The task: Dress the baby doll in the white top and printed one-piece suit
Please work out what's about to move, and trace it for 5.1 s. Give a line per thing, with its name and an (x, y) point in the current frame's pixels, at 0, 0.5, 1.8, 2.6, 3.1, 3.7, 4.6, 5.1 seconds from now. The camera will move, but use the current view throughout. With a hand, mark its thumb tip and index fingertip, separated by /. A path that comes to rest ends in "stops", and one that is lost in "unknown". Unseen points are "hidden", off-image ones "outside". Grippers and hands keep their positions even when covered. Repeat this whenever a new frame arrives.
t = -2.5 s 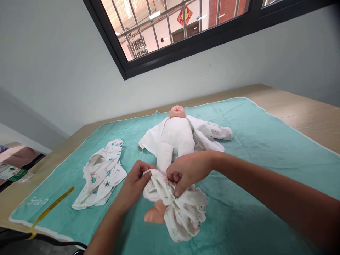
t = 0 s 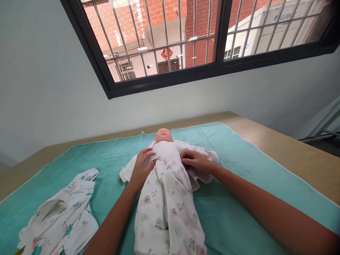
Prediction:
white printed baby pants: (167, 203) (169, 200) (173, 200) (168, 198) (175, 197) (175, 201) (173, 200) (173, 198)
left hand: (155, 160)/(156, 156) (156, 152)/(157, 156) (151, 178)/(157, 173) (153, 167)/(155, 162) (159, 170)/(155, 167) (155, 168)/(152, 166) (154, 154)/(151, 157) (156, 153)/(152, 159)
right hand: (182, 161)/(182, 163) (175, 159)/(175, 159) (183, 170)/(185, 168) (183, 163)/(183, 161) (183, 159)/(189, 158) (182, 156)/(182, 153) (174, 152)/(176, 154) (178, 153)/(180, 155)

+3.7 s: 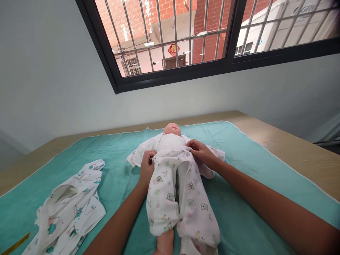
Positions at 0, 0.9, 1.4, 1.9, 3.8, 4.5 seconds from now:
baby doll: (172, 140) (171, 138) (171, 138) (172, 135) (172, 132) (171, 136)
white printed baby pants: (179, 193) (177, 193) (177, 191) (178, 190) (180, 185) (183, 190)
left hand: (160, 161)/(157, 159) (159, 148)/(157, 151) (162, 148)/(158, 153) unknown
right hand: (187, 151)/(188, 149) (180, 147)/(181, 150) (183, 148)/(185, 151) (190, 164)/(187, 163) (189, 156)/(185, 151) (189, 148)/(195, 149)

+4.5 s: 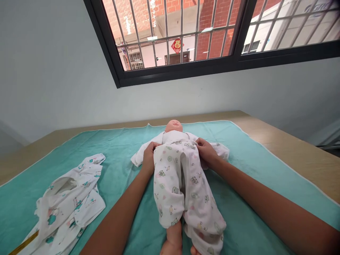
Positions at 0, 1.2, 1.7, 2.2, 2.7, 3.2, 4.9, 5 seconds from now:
white printed baby pants: (183, 187) (182, 179) (182, 179) (183, 181) (183, 178) (185, 177) (187, 191) (185, 190)
left hand: (162, 150)/(159, 151) (166, 135)/(163, 138) (161, 148)/(163, 146) (160, 147)/(160, 148) (166, 212)/(162, 217) (167, 223)/(171, 221) outside outside
right hand: (191, 146)/(197, 147) (182, 135)/(187, 136) (190, 142)/(188, 141) (191, 144)/(191, 143) (195, 194)/(193, 197) (187, 225)/(186, 228) outside/(228, 246) outside/(226, 249)

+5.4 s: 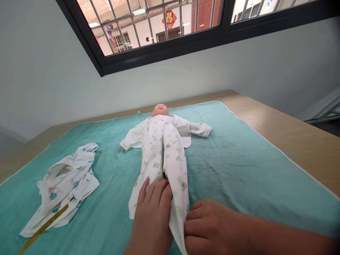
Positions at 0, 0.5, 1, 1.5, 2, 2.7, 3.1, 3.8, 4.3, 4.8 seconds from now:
white printed baby pants: (164, 164) (162, 169) (160, 167) (160, 167) (158, 165) (153, 170) (154, 169) (154, 168) (164, 166) (164, 157)
left hand: (171, 200)/(176, 189) (155, 233)/(162, 231) (129, 210)/(142, 194) (139, 224)/(141, 210) (137, 221)/(136, 232) (128, 235)/(136, 225) (134, 221)/(138, 217) (112, 224)/(121, 217) (153, 122)/(153, 120) (155, 119)/(154, 120)
right hand: (191, 245)/(200, 246) (191, 197)/(194, 202) (182, 242)/(165, 226) (184, 228)/(167, 215) (147, 241)/(156, 224) (147, 231)/(143, 239) (146, 229)/(149, 231) (161, 196)/(155, 201) (166, 120)/(167, 121) (167, 119)/(170, 120)

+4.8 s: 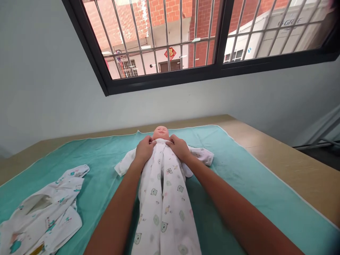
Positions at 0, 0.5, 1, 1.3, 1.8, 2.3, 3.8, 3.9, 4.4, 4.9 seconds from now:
white printed baby pants: (165, 192) (163, 191) (161, 192) (158, 194) (159, 228) stops
white long-sleeved baby top: (189, 163) (189, 163) (189, 163) (189, 163) (176, 150) (173, 161) (157, 161) (156, 161) (156, 168) (155, 171)
left hand: (155, 141)/(153, 143) (145, 166)/(150, 163) (150, 160)/(151, 160) (141, 158)/(143, 159) (132, 160)/(130, 162) (122, 150)/(115, 151) (143, 176)/(147, 178) (141, 177)/(145, 182) (132, 201)/(129, 211) (121, 192)/(114, 203)
right hand: (167, 142)/(170, 143) (175, 149)/(173, 150) (177, 149)/(179, 150) (178, 145)/(181, 145) (182, 158)/(190, 157) (203, 147)/(207, 149) (184, 176)/(184, 181) (184, 175)/(187, 183) (194, 186)/(201, 193) (200, 181)/(208, 186)

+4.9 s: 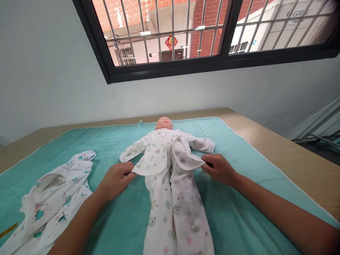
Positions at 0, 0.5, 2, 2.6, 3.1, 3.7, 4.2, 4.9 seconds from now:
white long-sleeved baby top: (169, 150) (169, 151) (167, 149) (167, 149) (166, 149) (161, 147) (168, 150) (167, 152)
left hand: (134, 171)/(128, 180) (148, 173)/(148, 176) (166, 177)/(171, 179) (167, 180)/(167, 187) (167, 181)/(166, 186) (166, 181)/(167, 185) (158, 156)/(161, 155) (165, 149)/(165, 150)
right hand: (204, 164)/(212, 168) (193, 173)/(198, 177) (179, 182)/(177, 184) (172, 137)/(175, 138) (170, 130)/(175, 134) (160, 142)/(160, 136) (175, 173)/(174, 179) (170, 149)/(171, 154)

